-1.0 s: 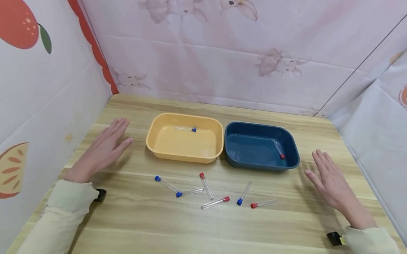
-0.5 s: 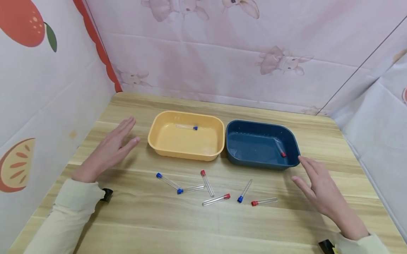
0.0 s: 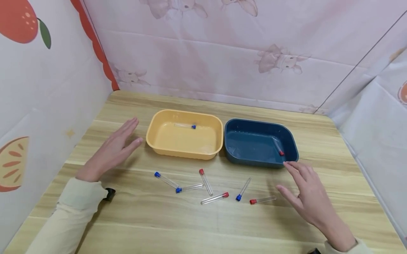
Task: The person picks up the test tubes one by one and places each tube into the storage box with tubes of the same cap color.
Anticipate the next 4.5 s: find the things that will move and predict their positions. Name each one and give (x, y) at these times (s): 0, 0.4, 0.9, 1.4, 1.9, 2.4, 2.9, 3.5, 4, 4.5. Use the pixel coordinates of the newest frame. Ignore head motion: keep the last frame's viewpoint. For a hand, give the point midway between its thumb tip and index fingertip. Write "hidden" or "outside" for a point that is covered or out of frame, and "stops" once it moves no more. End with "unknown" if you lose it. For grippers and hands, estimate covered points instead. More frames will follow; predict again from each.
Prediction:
left hand: (139, 130) (144, 131) (149, 132) unknown
right hand: (277, 174) (264, 181) (254, 185) (248, 186) (243, 187) (240, 187) (239, 187) (240, 187) (240, 186) (240, 181)

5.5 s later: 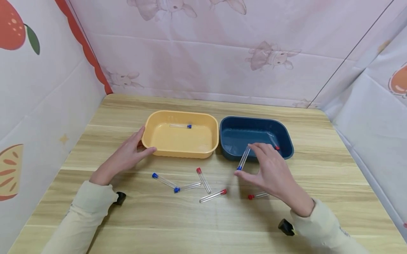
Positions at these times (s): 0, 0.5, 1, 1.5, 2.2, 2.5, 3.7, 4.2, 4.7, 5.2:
clear test tube with blue cap: (244, 158) (239, 146) (226, 140) (213, 134) (195, 126) (189, 124) (174, 130) (171, 133) (170, 137) (170, 138)
right hand: (239, 159) (234, 149) (221, 142) (209, 135) (192, 126) (185, 125) (170, 131) (167, 135) (166, 138) (168, 141)

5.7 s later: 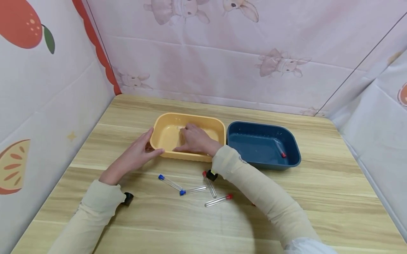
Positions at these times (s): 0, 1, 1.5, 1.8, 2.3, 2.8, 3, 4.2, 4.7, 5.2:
right hand: (176, 143) (181, 131) (189, 141) (194, 152) (195, 171) (195, 182) (193, 186) (192, 197) (193, 195) (190, 187)

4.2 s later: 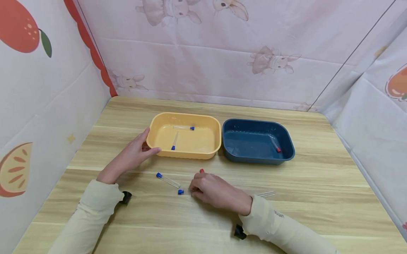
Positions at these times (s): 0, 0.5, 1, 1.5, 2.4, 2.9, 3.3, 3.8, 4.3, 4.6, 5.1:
clear test tube with blue cap: (191, 191) (194, 190) (193, 186) (192, 186) (191, 186) (191, 185) (192, 186) (192, 186) (191, 186) (189, 182) (190, 172)
right hand: (188, 193) (190, 192) (186, 184) (187, 186) (185, 187) (185, 186) (185, 187) (186, 187) (185, 187) (185, 183) (186, 173)

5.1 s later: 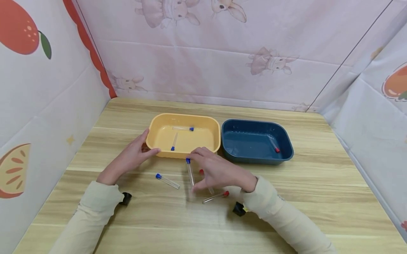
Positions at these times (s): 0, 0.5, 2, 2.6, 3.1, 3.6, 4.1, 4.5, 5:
clear test tube with blue cap: (190, 172) (191, 158) (191, 130) (188, 126) (183, 132) (181, 137) (182, 139) stops
right hand: (186, 174) (187, 160) (186, 131) (184, 128) (180, 132) (178, 137) (178, 140) stops

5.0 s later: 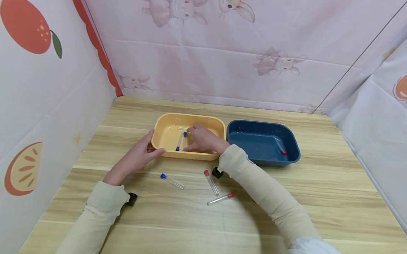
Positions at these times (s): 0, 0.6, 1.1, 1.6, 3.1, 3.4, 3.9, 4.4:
right hand: (183, 141) (186, 139) (189, 136) (193, 141) (178, 174) (175, 177) (174, 183) (175, 186)

